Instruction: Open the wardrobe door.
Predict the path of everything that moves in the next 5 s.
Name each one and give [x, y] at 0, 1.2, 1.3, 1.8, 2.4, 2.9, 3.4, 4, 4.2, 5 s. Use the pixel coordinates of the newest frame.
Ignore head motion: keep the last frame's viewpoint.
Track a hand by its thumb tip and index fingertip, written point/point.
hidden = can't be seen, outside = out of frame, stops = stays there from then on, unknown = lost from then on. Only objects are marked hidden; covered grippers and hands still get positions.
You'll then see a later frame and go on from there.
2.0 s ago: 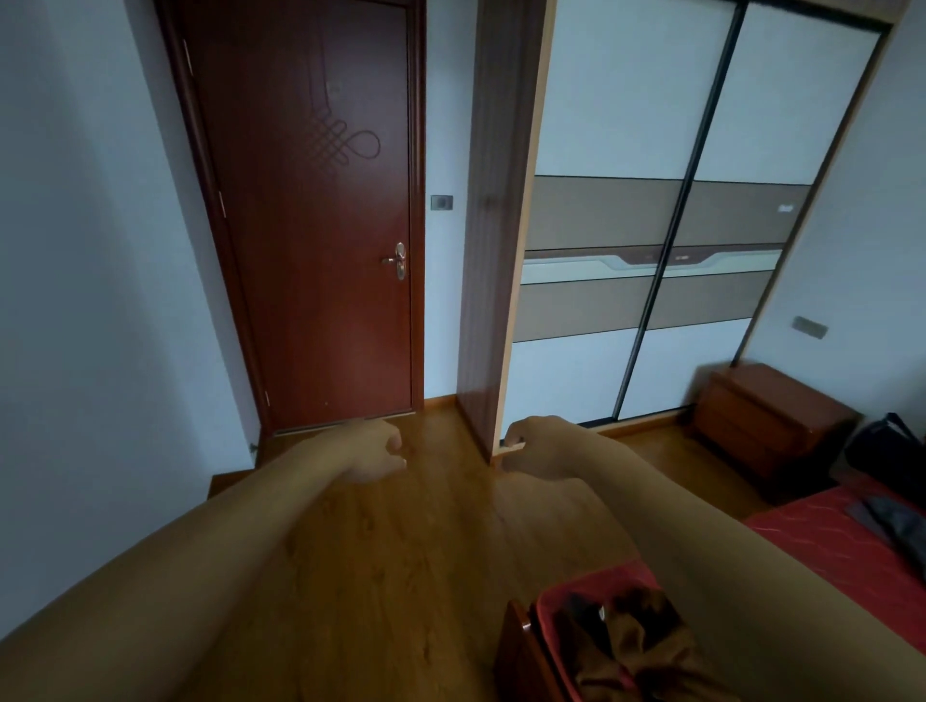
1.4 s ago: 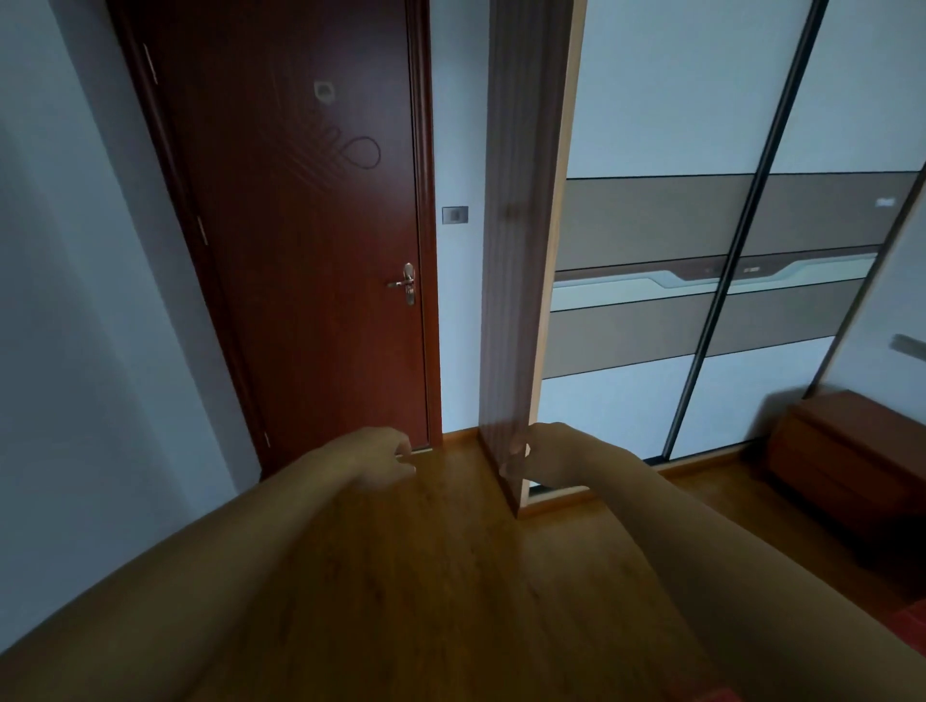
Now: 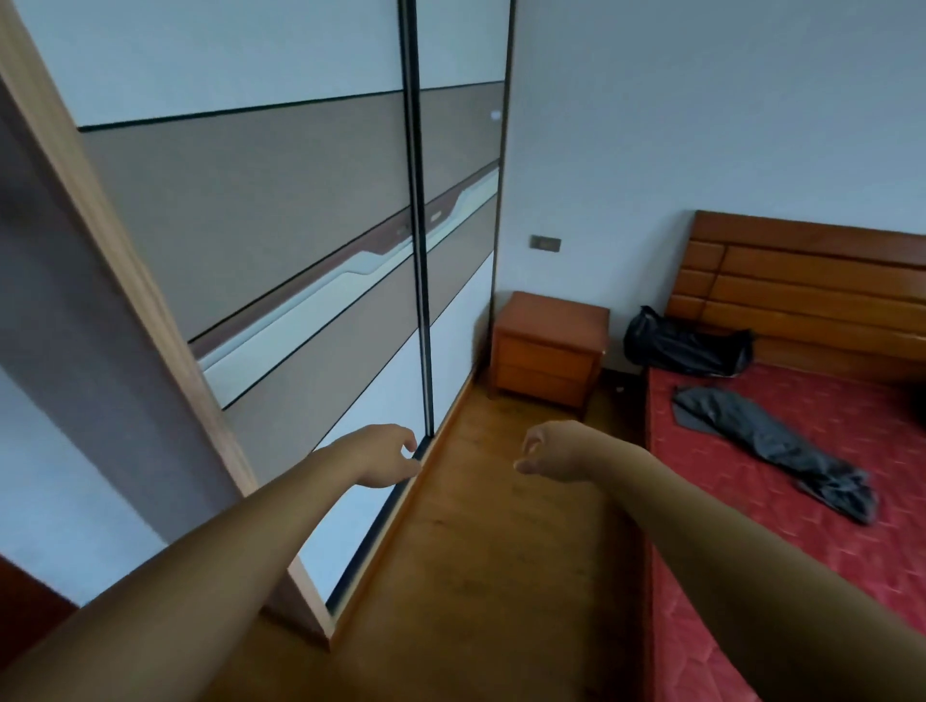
white and taupe sliding wardrobe door: [282, 224] [282, 224] [282, 224] [282, 224] [282, 224] [282, 224] [269, 75] [253, 84] [270, 88] [330, 96]
left hand: [421, 460]/[415, 443] [399, 301]/[387, 301] [395, 299]/[382, 299] [374, 283]/[362, 295] [328, 173]/[300, 173] [287, 114]/[256, 104] [208, 101]/[120, 20] [169, 116]/[66, 42] [189, 129]/[96, 40] [279, 131]/[247, 48]
right hand: [514, 464]/[524, 451] [437, 277]/[438, 277] [431, 275]/[430, 274] [401, 261]/[398, 264] [362, 162]/[358, 166] [331, 103]/[314, 95] [285, 116]/[244, 26] [286, 134]/[246, 40] [297, 133]/[260, 42] [357, 100]/[336, 47]

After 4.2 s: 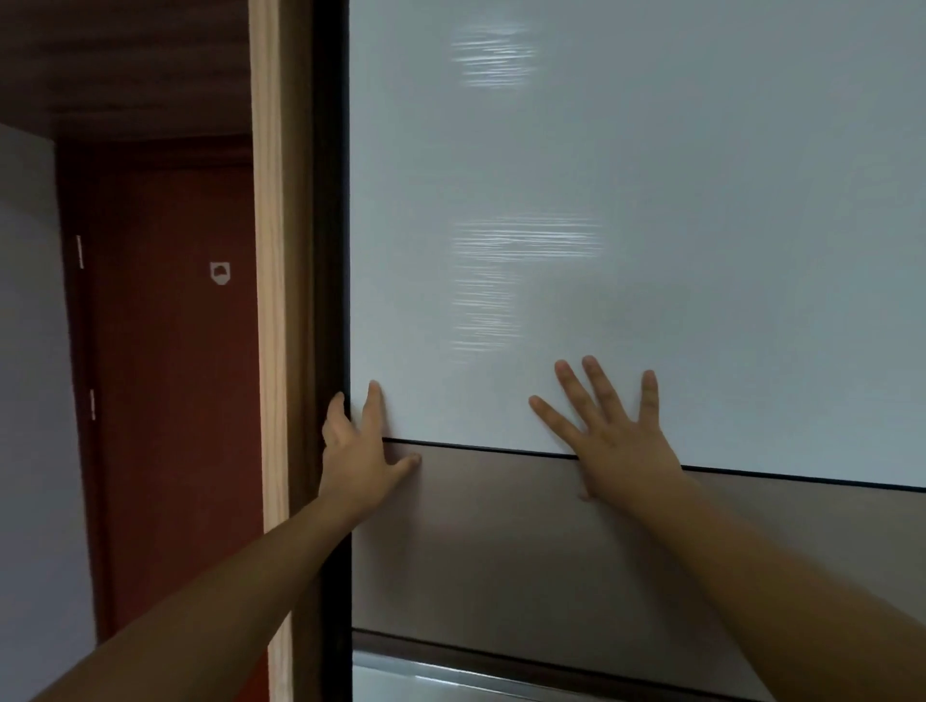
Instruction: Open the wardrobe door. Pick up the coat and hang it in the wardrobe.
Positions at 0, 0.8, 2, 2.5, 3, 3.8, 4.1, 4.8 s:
white and taupe sliding wardrobe door: [637, 420] [719, 454] [924, 491] outside outside hidden hidden hidden
left hand: [419, 452]/[367, 379] [544, 482]/[520, 393] [906, 539]/[882, 432] outside/[915, 458] [714, 684]/[678, 630] outside unknown
right hand: [581, 491]/[547, 389] [758, 483]/[723, 402] outside outside [878, 683]/[852, 644] outside outside unknown

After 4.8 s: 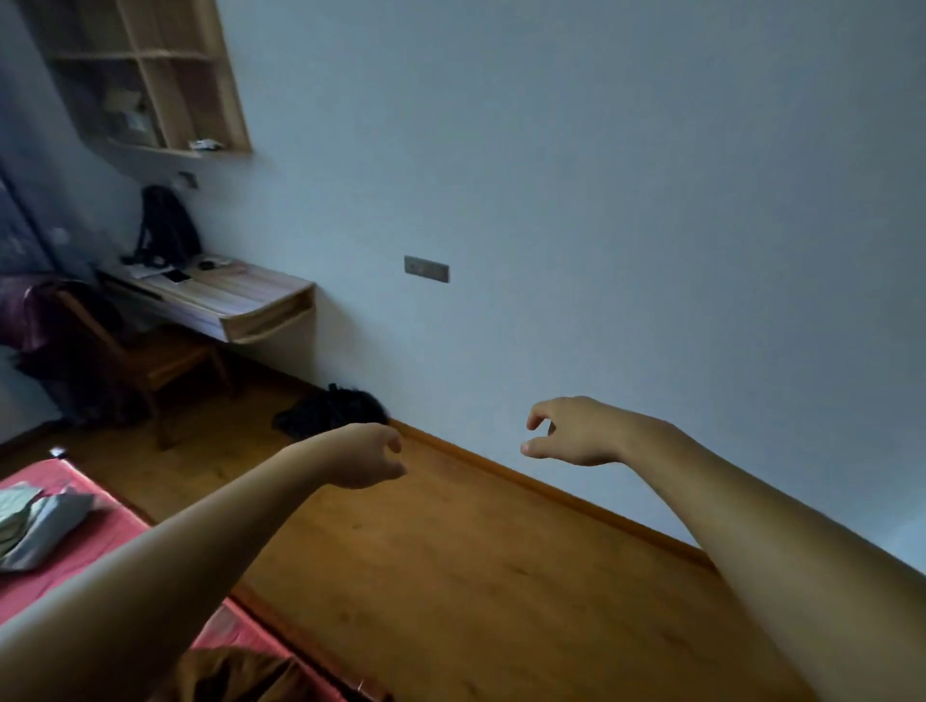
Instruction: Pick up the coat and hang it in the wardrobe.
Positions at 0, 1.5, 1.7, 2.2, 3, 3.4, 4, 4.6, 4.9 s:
maroon zip coat with dark lining: [36, 326] [36, 326] [36, 326] [36, 326] [36, 326] [36, 326] [36, 326] [61, 326] [54, 324]
left hand: [408, 467]/[401, 445] [240, 301]/[227, 304] [225, 292]/[210, 296] [144, 290]/[135, 297] [62, 269]/[54, 276] [49, 262]/[36, 265] [30, 285]/outside [28, 295]/[12, 298] [21, 294]/[16, 296]
right hand: [522, 447]/[529, 424] [283, 273]/[279, 273] [262, 260]/[257, 261] [183, 263]/[181, 265] [97, 257]/[98, 260] [80, 249]/[76, 252] [55, 271]/[35, 258] [30, 283]/[31, 284] [26, 280]/[30, 277]

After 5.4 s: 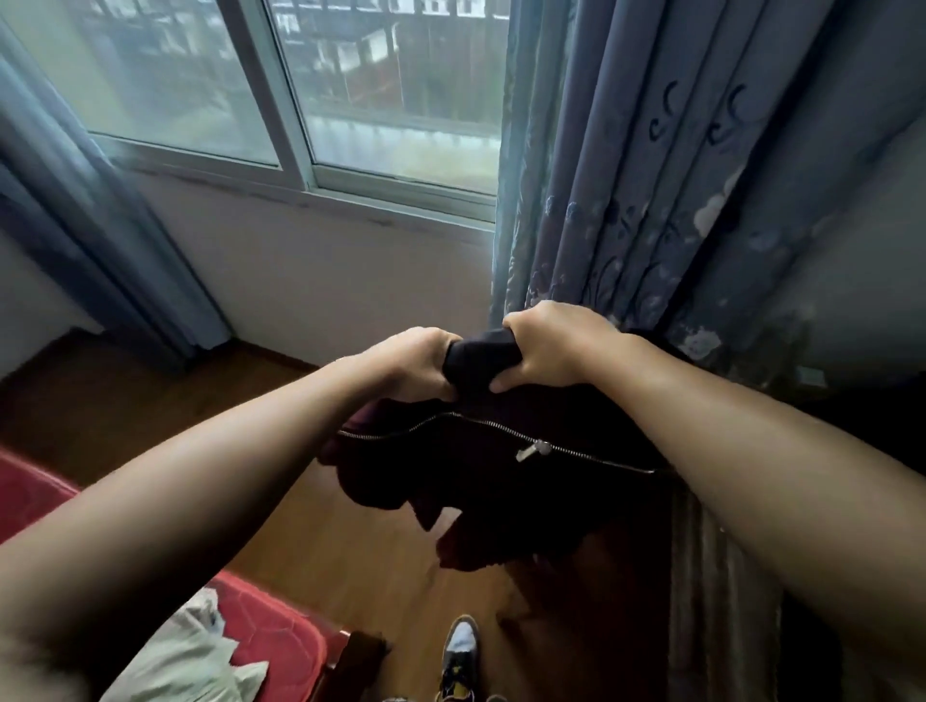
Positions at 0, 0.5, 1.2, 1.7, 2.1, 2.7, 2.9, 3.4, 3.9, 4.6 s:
maroon zip coat with dark lining: [492, 449] [288, 453] hidden hidden hidden hidden hidden hidden hidden hidden
left hand: [450, 398]/[454, 377] [93, 436]/[76, 405] unknown
right hand: [488, 393]/[519, 350] [156, 417]/[197, 325] unknown

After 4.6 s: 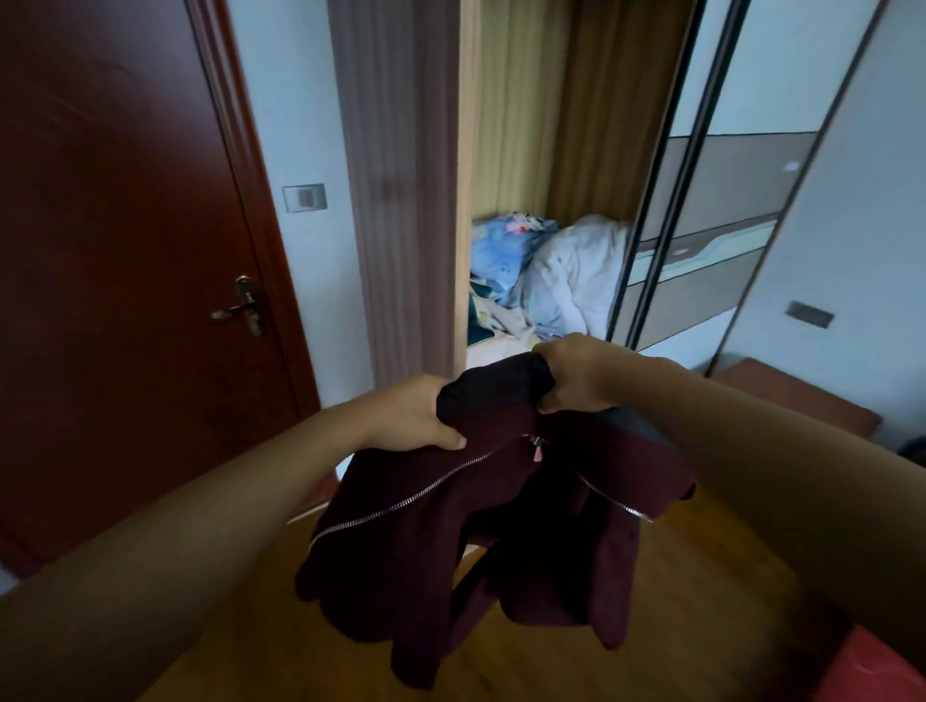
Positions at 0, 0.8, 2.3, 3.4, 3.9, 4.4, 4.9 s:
maroon zip coat with dark lining: [499, 499] [596, 360] [525, 268] [534, 297] [547, 238] [568, 179] [558, 161]
left hand: [464, 443]/[466, 425] [574, 318]/[572, 310] [481, 221]/[471, 213] [512, 268]/[519, 263] [518, 216]/[516, 200] [541, 159]/[544, 147] [556, 97]/[545, 100]
right hand: [537, 409]/[541, 375] [612, 298]/[612, 281] [510, 208]/[505, 196] [537, 250]/[542, 237] [540, 181]/[533, 172] [548, 121]/[536, 107] [556, 98]/[552, 77]

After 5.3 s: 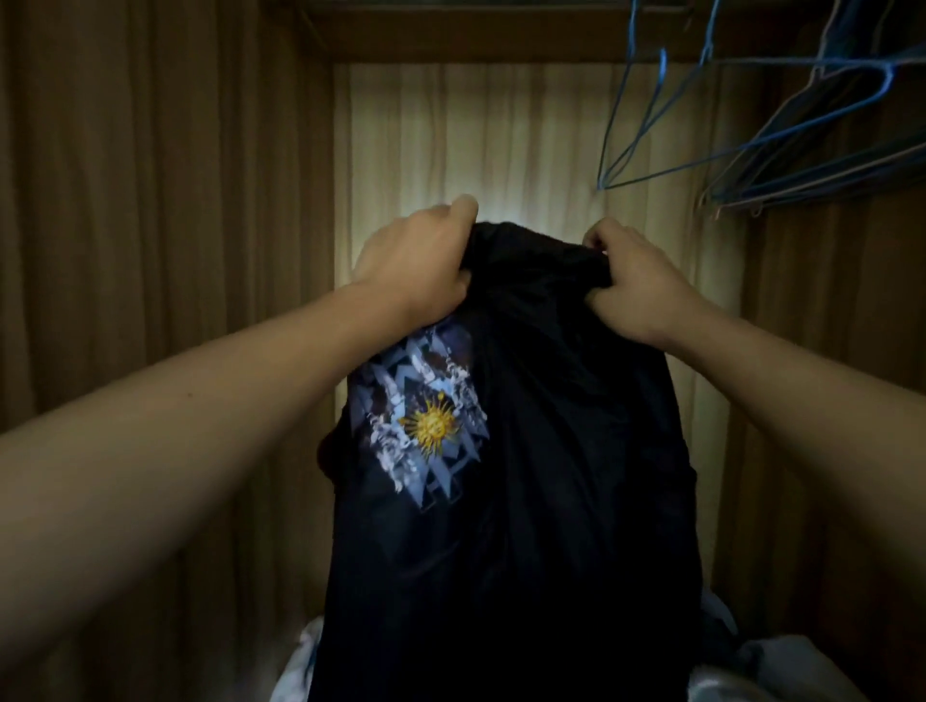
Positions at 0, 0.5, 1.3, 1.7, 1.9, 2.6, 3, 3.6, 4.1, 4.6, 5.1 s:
maroon zip coat with dark lining: [514, 478] [514, 526] [569, 586] [485, 557] [486, 555] [497, 446] [475, 399] [483, 621] [518, 561] hidden hidden
blue wire hanger: [632, 104] [632, 104] [632, 104] [632, 104] [632, 104] [632, 104] [632, 104] [632, 104] [632, 104] [632, 104] [627, 75]
left hand: [463, 262]/[457, 229] [506, 371]/[474, 353] [414, 463]/[430, 461] [412, 345]/[439, 329] [411, 362]/[435, 349] [350, 278]/[375, 269] [319, 265]/[347, 250] [357, 554]/[379, 556] [443, 431]/[458, 430] [504, 205]/[522, 194] [490, 209]/[514, 174]
right hand: [589, 290]/[585, 262] [561, 342]/[548, 329] [638, 423]/[625, 408] [520, 492]/[512, 465] [527, 457]/[529, 437] [601, 317]/[572, 284] [579, 260]/[554, 236] [591, 559]/[575, 545] [576, 421]/[575, 406] [600, 140]/[644, 146] outside

